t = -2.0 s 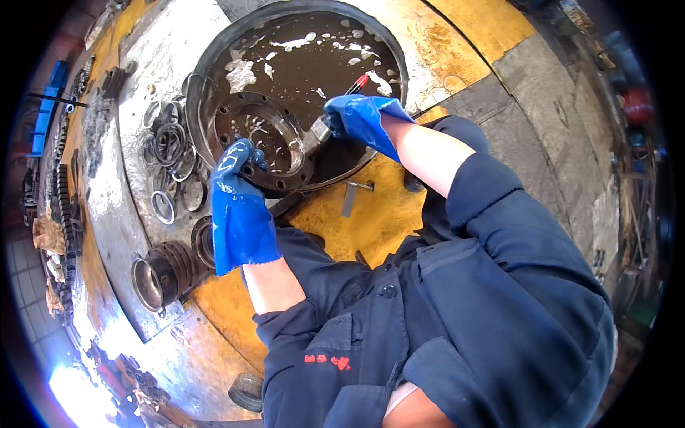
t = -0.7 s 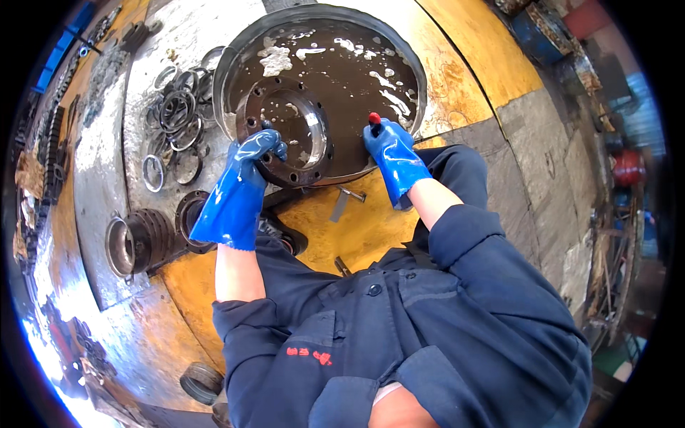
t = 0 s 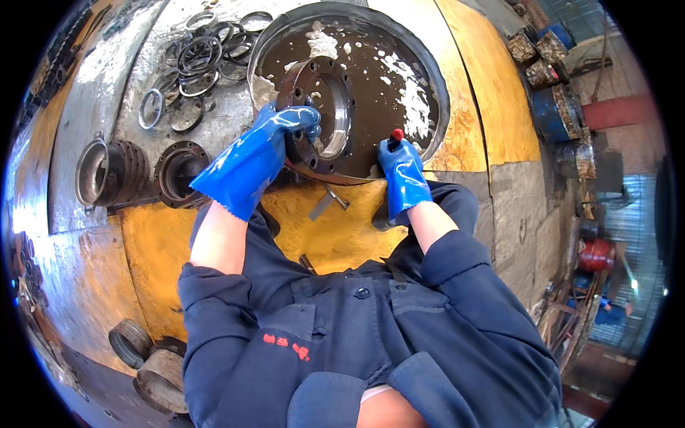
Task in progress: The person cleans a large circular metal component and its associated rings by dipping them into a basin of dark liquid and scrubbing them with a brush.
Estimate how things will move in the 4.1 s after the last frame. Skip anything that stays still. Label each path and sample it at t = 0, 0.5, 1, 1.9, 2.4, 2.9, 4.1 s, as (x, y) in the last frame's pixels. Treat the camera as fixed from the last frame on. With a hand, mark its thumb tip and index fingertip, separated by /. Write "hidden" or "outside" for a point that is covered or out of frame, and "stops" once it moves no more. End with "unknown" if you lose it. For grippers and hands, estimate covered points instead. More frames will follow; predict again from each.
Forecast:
metal flange ring with bolt holes: (318, 117) (323, 115) (327, 114) (341, 116) (346, 115) (337, 113) (175, 161)
paintbrush with red-tipped black handle: (393, 143) (396, 143) (398, 143) (398, 143) (398, 144) (401, 143) (407, 159)
left hand: (311, 114)/(312, 103) (317, 113)/(316, 105) (321, 111)/(322, 102) (335, 112)/(336, 100) (336, 115)/(339, 99) (340, 114)/(340, 95) (148, 170)/(152, 171)
right hand: (384, 141)/(391, 147) (385, 140)/(392, 147) (385, 141)/(391, 148) (385, 142)/(391, 149) (385, 142)/(392, 148) (387, 142)/(392, 149) (391, 156)/(395, 162)

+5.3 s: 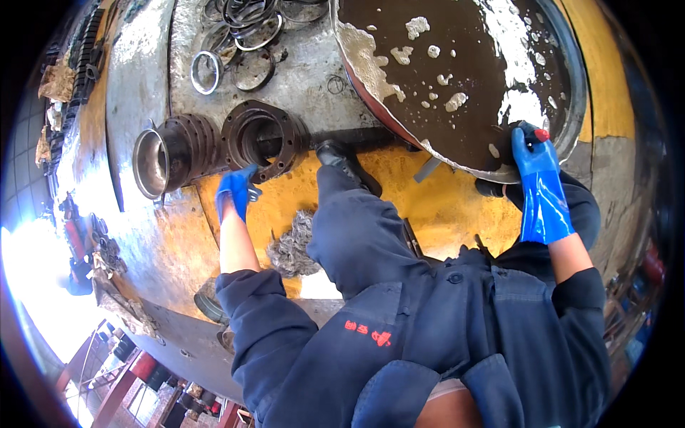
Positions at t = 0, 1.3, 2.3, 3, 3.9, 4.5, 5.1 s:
paintbrush with red-tipped black handle: (531, 137) (530, 139) (547, 88) (548, 82) (529, 72) (523, 71) (519, 53)
dark smooth metal ring: hidden hidden hidden hidden hidden (435, 45) (406, 55)
left hand: (252, 166)/(253, 171) (301, 157)/(286, 149) (438, 67)/(413, 32) (404, 29)/(390, 30) (403, 43)/(398, 42) (423, 46)/(428, 42) (389, 40)/(374, 23)
right hand: (516, 131)/(517, 132) (517, 131)/(519, 130) (549, 95)/(539, 94) (551, 85)/(540, 88) (534, 83)/(524, 83) (526, 82)/(517, 78) (522, 76)/(514, 72)

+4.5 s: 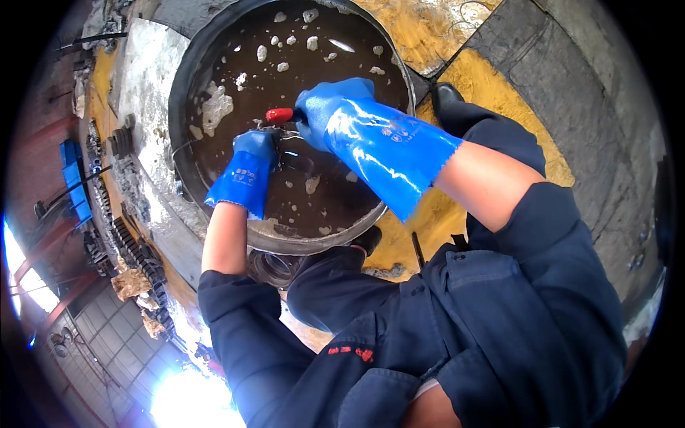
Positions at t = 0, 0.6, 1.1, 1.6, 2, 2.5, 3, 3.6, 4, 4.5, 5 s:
paintbrush with red-tipped black handle: (298, 116) (278, 111) (308, 115) (245, 206) (240, 162) (283, 148) (267, 143) (285, 164) (288, 179) (285, 156) (275, 181)
dark smooth metal ring: (276, 139) (259, 192) (264, 200) (277, 205) (282, 209) (281, 191) (276, 186) (279, 186) (269, 211) (273, 199) (272, 194)
left hand: (270, 155)/(272, 142) (240, 206)/(226, 206) (258, 217)/(245, 219) (273, 214)/(259, 200) (277, 216)/(250, 208) (277, 211)/(259, 201) (270, 209)/(247, 201) (265, 202)/(241, 198) (243, 228)/(235, 212) (234, 233)/(231, 220) (237, 232)/(234, 220)
right hand: (304, 127)/(307, 120) (299, 124)/(303, 116) (294, 133)/(299, 131) (239, 221)/(234, 217) (232, 163)/(236, 163) (267, 150)/(280, 150) (256, 151)/(263, 149) (285, 173)/(276, 160) (287, 200)/(292, 191) (277, 154)/(273, 152) (262, 198)/(266, 199)

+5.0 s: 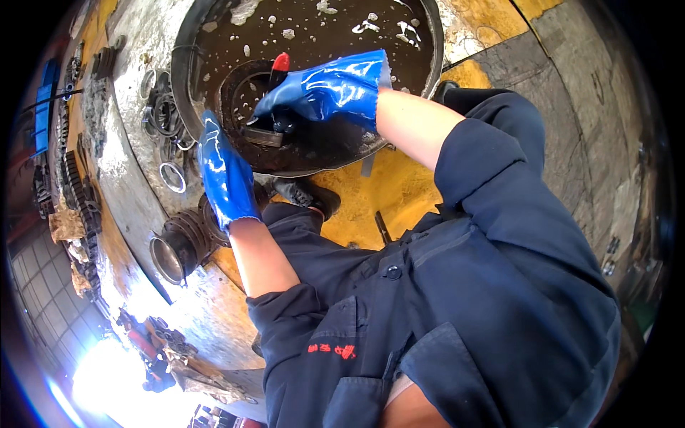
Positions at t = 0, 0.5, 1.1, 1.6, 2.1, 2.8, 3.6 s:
paintbrush with red-tipped black handle: (272, 102) (285, 107) (280, 106) (234, 110) (252, 69) (272, 67) (293, 104)
dark smooth metal ring: (264, 112) (267, 112) (260, 118) (246, 130) (251, 125) (261, 119) (260, 121)
left hand: (213, 140)/(212, 131) (210, 133)/(214, 127) (209, 125)/(224, 122) (199, 144)/(212, 128) (196, 132)/(209, 125) (200, 132)/(207, 124) (206, 131)/(205, 124)
right hand: (253, 114)/(254, 119) (280, 120)/(270, 110) (280, 114)/(280, 106) (230, 116)/(225, 116) (252, 57)/(259, 69) (268, 60)/(269, 79) (279, 118)/(291, 115)

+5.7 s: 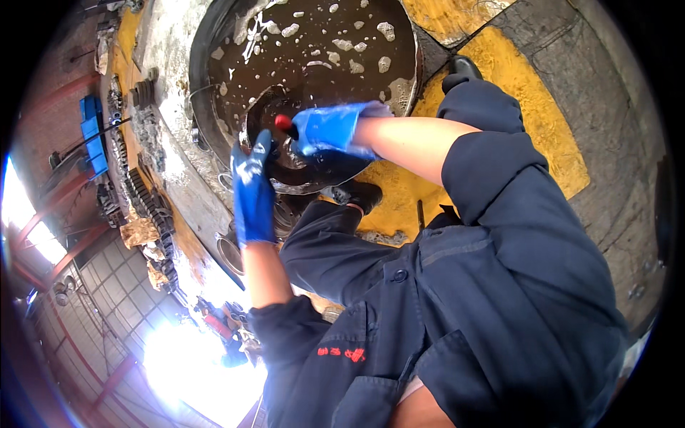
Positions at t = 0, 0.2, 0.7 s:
left hand: (265, 133)/(264, 136) (265, 148)/(256, 148) (247, 119)/(256, 124)
right hand: (298, 150)/(303, 142) (298, 149)/(286, 147) (294, 155)/(300, 146)

